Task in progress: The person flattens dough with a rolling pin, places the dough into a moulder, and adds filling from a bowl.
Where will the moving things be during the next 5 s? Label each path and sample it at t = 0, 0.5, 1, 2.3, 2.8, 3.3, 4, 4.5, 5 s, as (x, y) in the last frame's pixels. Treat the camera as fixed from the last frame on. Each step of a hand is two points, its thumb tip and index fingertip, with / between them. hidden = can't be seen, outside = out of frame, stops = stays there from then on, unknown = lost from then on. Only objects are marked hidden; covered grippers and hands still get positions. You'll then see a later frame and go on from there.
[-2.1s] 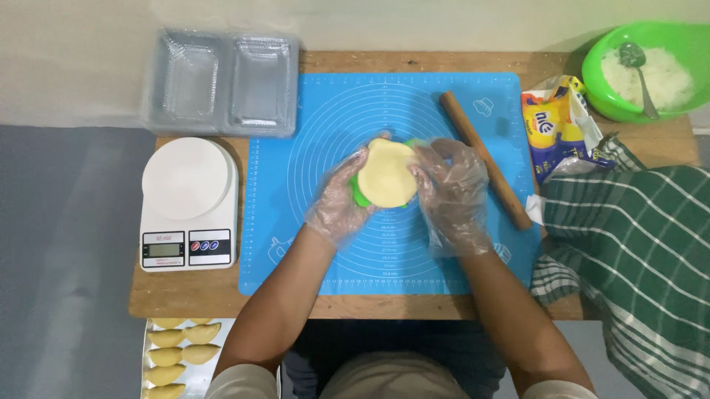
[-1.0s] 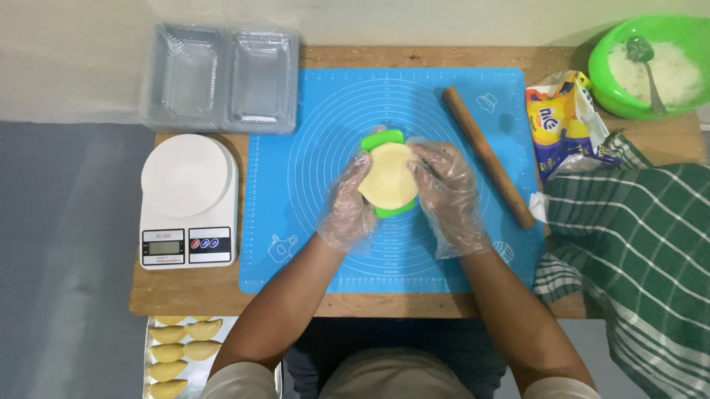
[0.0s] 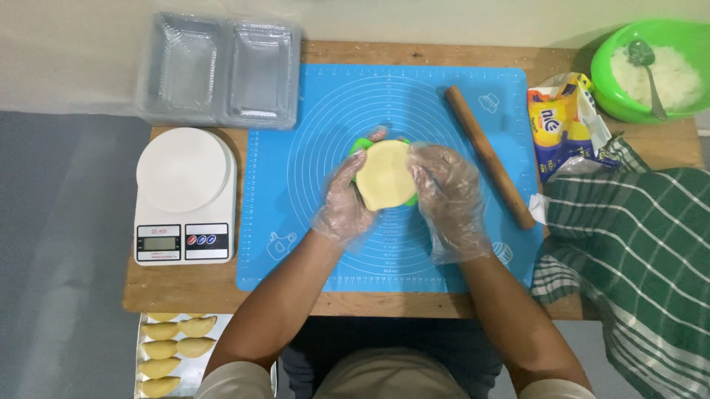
green plastic dumpling moulder: (385, 173) (399, 176) (392, 186) (385, 151) (393, 148) (387, 144) stops
round flat dough sheet: (386, 174) (400, 180) (394, 191) (385, 151) (393, 149) (391, 145) stops
left hand: (368, 150)/(385, 126) (380, 157)/(401, 145) (388, 173)/(397, 165) (371, 131)/(368, 126) (372, 129)/(378, 118) (375, 146)/(381, 135) (366, 149)/(393, 133) (367, 140)/(394, 129) (366, 154)/(385, 140)
right hand: (414, 162)/(412, 154) (422, 162)/(427, 149) (408, 169)/(408, 155) (370, 196)/(371, 171) (424, 186)/(430, 155) (377, 186)/(379, 161) (376, 187)/(381, 163) (372, 182)/(378, 160) (366, 190)/(376, 161)

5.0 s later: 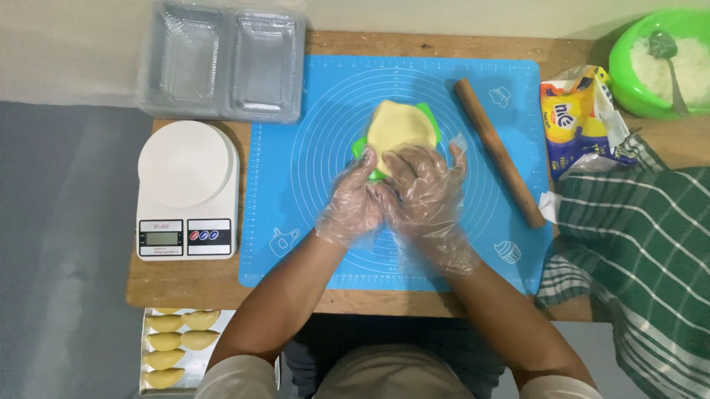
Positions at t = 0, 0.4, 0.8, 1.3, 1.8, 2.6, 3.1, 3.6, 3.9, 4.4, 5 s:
left hand: (375, 147)/(394, 133) (389, 143)/(400, 124) (374, 138)/(383, 116) (375, 140)/(383, 126) (369, 140)/(390, 131) (367, 136)/(388, 122) (363, 135)/(386, 110) (366, 130)/(392, 120) (371, 137)/(384, 124) (370, 138)/(381, 126) (372, 152)/(388, 137)

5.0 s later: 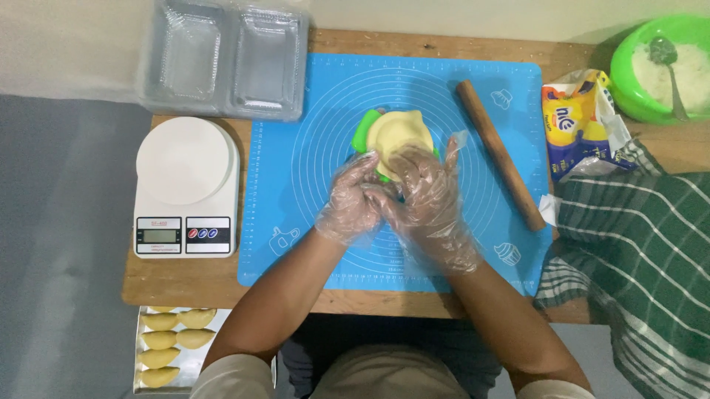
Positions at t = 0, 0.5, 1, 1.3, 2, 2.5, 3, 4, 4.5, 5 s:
green plastic dumpling moulder: (394, 143) (395, 145) (399, 145) (400, 146) (394, 140) (396, 141) (398, 146) (393, 143) (409, 159) (396, 146)
round flat dough sheet: (399, 142) (398, 142) (401, 143) (402, 143) (394, 139) (397, 140) (399, 145) (394, 141) (407, 158) (392, 146)
left hand: (376, 151)/(392, 136) (369, 130)/(391, 120) (381, 135)/(395, 122) (382, 135)/(392, 123) (369, 141)/(380, 118) (375, 142)/(382, 117) (371, 139)/(387, 119) (372, 129)/(393, 123) (367, 149)/(395, 120) (351, 133)/(381, 111)
right hand: (367, 188)/(389, 163) (376, 188)/(387, 162) (376, 191)/(385, 153) (376, 187)/(381, 148) (416, 174)/(410, 145) (414, 174)/(402, 148) (424, 169)/(420, 136) (384, 196)/(384, 157) outside (686, 88)/(700, 85)

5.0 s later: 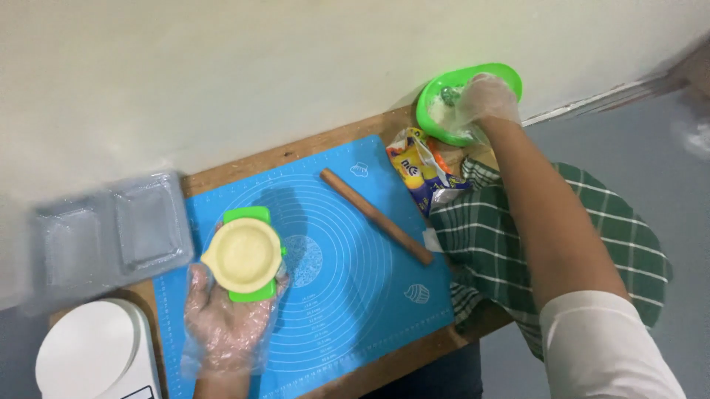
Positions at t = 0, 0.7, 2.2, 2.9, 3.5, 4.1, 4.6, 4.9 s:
green plastic dumpling moulder: (248, 254) (289, 235) (379, 144) (415, 109) (410, 115) (408, 116) stops
round flat dough sheet: (244, 255) (286, 235) (379, 140) (415, 103) (411, 110) (409, 112) stops
metal spoon: (457, 101) (465, 100) (477, 75) (484, 22) (433, 84) (432, 73) (441, 53) (469, 36)
left hand: (196, 266)/(223, 231) (242, 239)/(268, 208) (346, 131)/(367, 117) (389, 90)/(400, 85) (381, 97)/(404, 91) (381, 98)/(403, 92) (381, 100)/(402, 94) (375, 102)/(397, 92)
right hand: (466, 104)/(475, 97) (475, 94)/(462, 90) (450, 67)/(479, 88) (452, 17)/(473, 14) (431, 81)/(445, 103) (444, 75)/(447, 66) (436, 45)/(448, 72) (464, 46)/(466, 37)

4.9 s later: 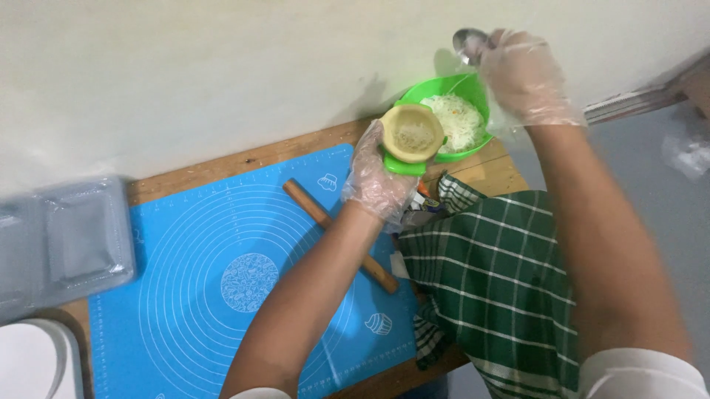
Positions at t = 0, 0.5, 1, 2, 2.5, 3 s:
green plastic dumpling moulder: (410, 136) (402, 136) (390, 140) (288, 205) (263, 228) (238, 250)
round flat dough sheet: (412, 133) (403, 132) (391, 137) (288, 202) (262, 224) (239, 247)
metal spoon: (485, 55) (464, 108) (454, 120) (408, 174) stops
left hand: (380, 118)/(404, 108) (375, 122)/(391, 112) (363, 128)/(376, 114) (255, 191)/(269, 177) (227, 223)/(249, 205) (202, 248)/(219, 225)
right hand: (478, 64)/(481, 54) (466, 103)/(468, 113) (435, 100)/(425, 95) (310, 188)/(309, 178) (273, 227)/(255, 185) (237, 250)/(234, 187)

